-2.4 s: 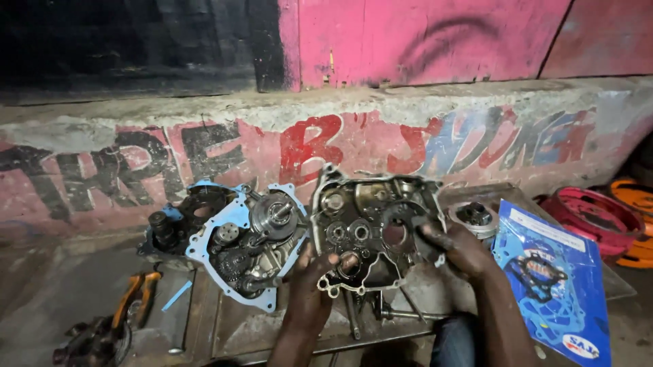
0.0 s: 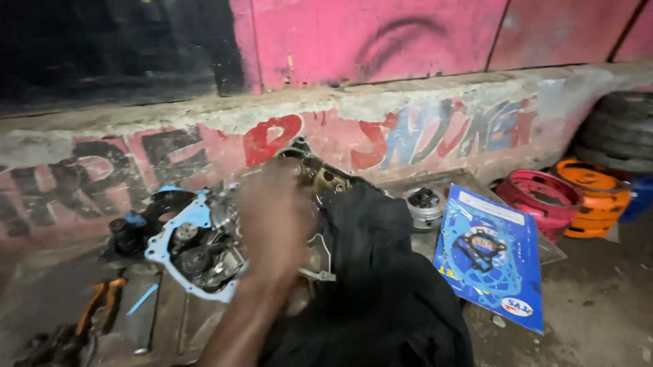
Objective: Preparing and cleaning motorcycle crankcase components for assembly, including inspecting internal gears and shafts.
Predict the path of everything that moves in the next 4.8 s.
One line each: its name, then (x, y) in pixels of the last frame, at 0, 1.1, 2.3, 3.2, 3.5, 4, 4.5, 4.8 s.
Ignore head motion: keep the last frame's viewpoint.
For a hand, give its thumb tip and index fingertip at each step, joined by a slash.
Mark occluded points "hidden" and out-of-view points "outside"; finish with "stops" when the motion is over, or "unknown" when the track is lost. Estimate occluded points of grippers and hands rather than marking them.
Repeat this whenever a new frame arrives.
bare metal crankcase half with bearings: (329, 209) (332, 274) (327, 267) (338, 282) (336, 278) (332, 274) (337, 254) (320, 245)
black cloth rag: (383, 285) (435, 272) (351, 302) (362, 288) (361, 297) (355, 311) (362, 284) (360, 271)
left hand: (320, 196)/(307, 173) (305, 294)/(292, 246) (314, 309)/(308, 267) (306, 312)/(311, 276) (307, 307)/(309, 283) (320, 305)/(322, 284) (325, 270)/(305, 227) (300, 279)/(292, 237)
right hand: (376, 218)/(379, 214) (395, 213)/(394, 186) (306, 196)/(313, 203) (298, 247)/(296, 233) (314, 209)/(317, 208) (336, 213)/(340, 216) (308, 198)/(314, 196) (362, 160)/(366, 165)

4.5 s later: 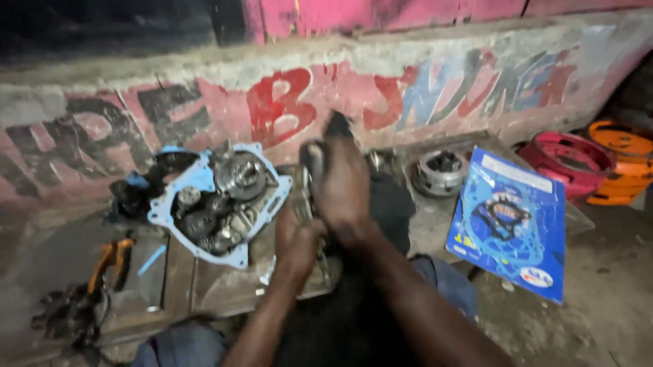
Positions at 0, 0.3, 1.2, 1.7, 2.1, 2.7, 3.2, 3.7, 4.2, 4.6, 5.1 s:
bare metal crankcase half with bearings: (342, 209) (324, 199) (316, 206) (324, 201) (324, 201) (322, 175) (318, 181) (334, 170) (340, 149) (335, 151) (319, 154)
black cloth rag: (367, 240) (365, 227) (365, 231) (382, 238) (386, 236) (384, 256) (388, 253) (368, 277) (353, 279) (331, 266) (333, 290)
left hand: (329, 226)/(308, 181) (302, 235)/(294, 191) (296, 241)/(288, 200) (294, 245)/(267, 198) (294, 242)/(268, 198) (295, 226)/(284, 197) (294, 231)/(281, 194) (307, 223)/(297, 189) (329, 207)/(303, 174) (306, 204)/(300, 192) (300, 204)/(262, 198)
right hand: (310, 148)/(317, 147) (370, 107)/(375, 114) (362, 99)/(369, 119) (410, 142)/(414, 152) (383, 133)/(383, 126) (438, 203)/(437, 198) (412, 127)/(414, 132) (413, 189)/(429, 181) (373, 180)/(388, 179) (319, 268)/(317, 244) (322, 263)/(331, 246)

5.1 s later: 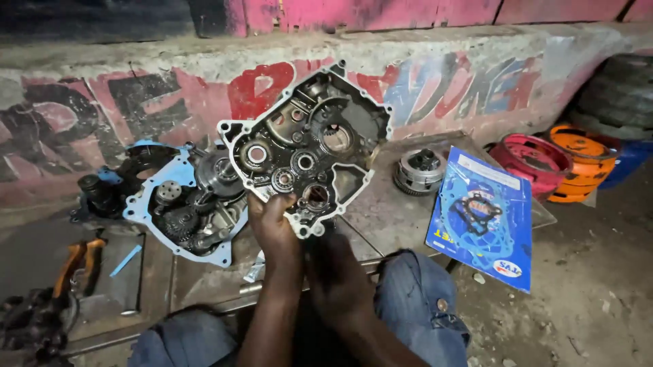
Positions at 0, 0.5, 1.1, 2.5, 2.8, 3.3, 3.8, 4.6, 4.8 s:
bare metal crankcase half with bearings: (308, 151) (321, 155) (317, 153) (306, 177) (340, 173) (342, 172) (358, 179) (331, 166) (327, 174)
black cloth rag: (321, 285) (314, 279) (334, 291) (317, 237) (326, 264) (330, 245) (315, 275) (341, 287) (383, 257)
left hand: (289, 199)/(249, 195) (287, 182)/(282, 191) (282, 175)/(275, 169) (291, 204)/(275, 186) (300, 204)/(294, 195) (308, 209)/(294, 181) (279, 178)/(309, 173) (284, 186)/(297, 173) (272, 188)/(286, 174)
right hand: (310, 259)/(319, 242) (313, 268)/(301, 222) (352, 286)/(341, 266) (303, 138)/(313, 113) (327, 232)/(310, 211) (307, 140)/(312, 116) (293, 228)/(290, 212) (357, 265)/(346, 240) (407, 215)/(396, 183)

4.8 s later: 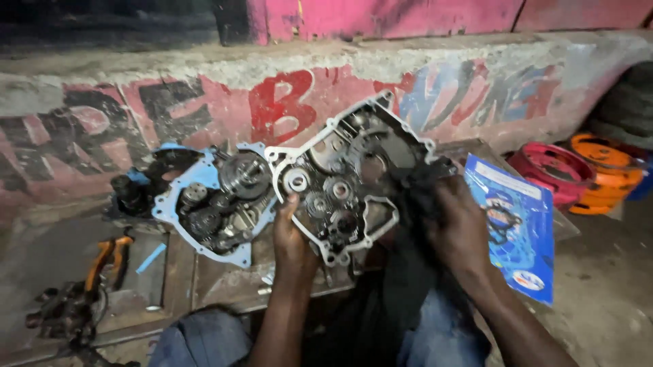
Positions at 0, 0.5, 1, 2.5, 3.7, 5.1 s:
bare metal crankcase half with bearings: (349, 181) (344, 181) (341, 175) (348, 191) (349, 205) (387, 199)
black cloth rag: (403, 265) (404, 260) (353, 279) (377, 224) (379, 229) (360, 265)
left hand: (295, 194)/(308, 180) (289, 200)/(300, 185) (293, 201)/(310, 185) (326, 210)/(312, 170) (330, 221)/(318, 180) (335, 219)/(332, 209)
right hand: (427, 224)/(417, 191) (428, 208)/(429, 186) (373, 286)/(374, 241) (394, 112)/(401, 103) (385, 145)/(387, 124) (325, 199)/(309, 164)

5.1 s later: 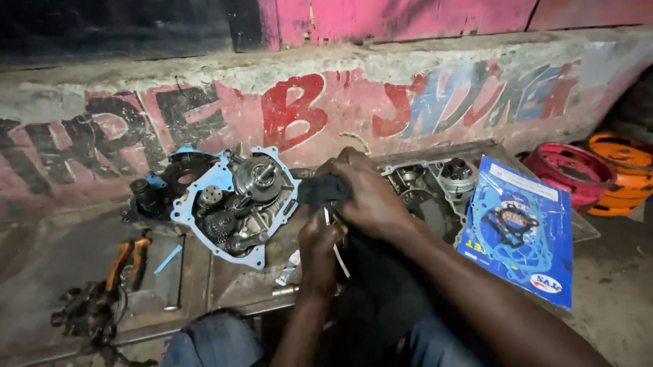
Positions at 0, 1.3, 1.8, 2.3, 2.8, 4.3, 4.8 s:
bare metal crankcase half with bearings: (398, 209) (370, 222) (373, 222) (372, 221) (380, 217) (352, 226) (347, 204)
black cloth rag: (372, 275) (374, 272) (379, 272) (377, 267) (364, 270) (420, 245) (393, 328)
left hand: (347, 230)/(344, 219) (349, 240)/(350, 226) (352, 238)/(352, 216) (349, 236)/(352, 215) (332, 230)/(325, 204) (312, 229)/(307, 205) (288, 227)/(286, 197)
right hand: (336, 209)/(320, 175) (337, 196)/(337, 177) (338, 196)/(336, 179) (336, 184)/(342, 182) (325, 184)/(325, 172) (452, 140)/(467, 165) (419, 276)/(410, 281)

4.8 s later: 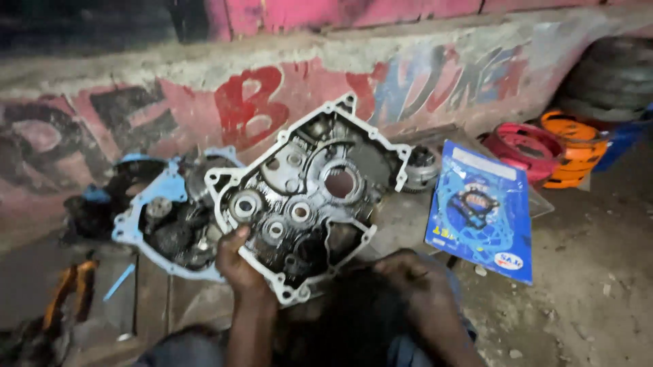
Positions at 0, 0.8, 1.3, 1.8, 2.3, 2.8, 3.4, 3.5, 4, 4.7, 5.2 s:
bare metal crankcase half with bearings: (306, 199) (321, 212) (324, 212) (329, 208) (311, 214) (313, 222) (310, 221) (311, 220) (316, 220) (333, 163) (354, 187)
black cloth rag: (362, 321) (390, 266) (401, 248) (384, 256) (389, 249) (380, 255) (378, 258) (376, 259) (382, 262) (332, 350) (326, 325)
left hand: (243, 229)/(241, 196) (286, 226)/(264, 185) (275, 227)/(270, 192) (297, 230)/(273, 189) (261, 235)/(258, 194) (275, 242)/(254, 187) (271, 241)/(245, 187) (273, 243)/(239, 183) (271, 239)/(257, 200) (280, 159)/(299, 157) (317, 163)/(314, 166)
right hand: (385, 266)/(377, 272) (391, 165)/(392, 160) (435, 150)/(431, 163) (414, 157)/(412, 163) (403, 156)/(401, 158) (394, 162)/(402, 170) (392, 168)/(397, 170) (396, 170)/(399, 173) (415, 180)/(419, 172) (350, 309)/(346, 307) (337, 325)/(337, 335)

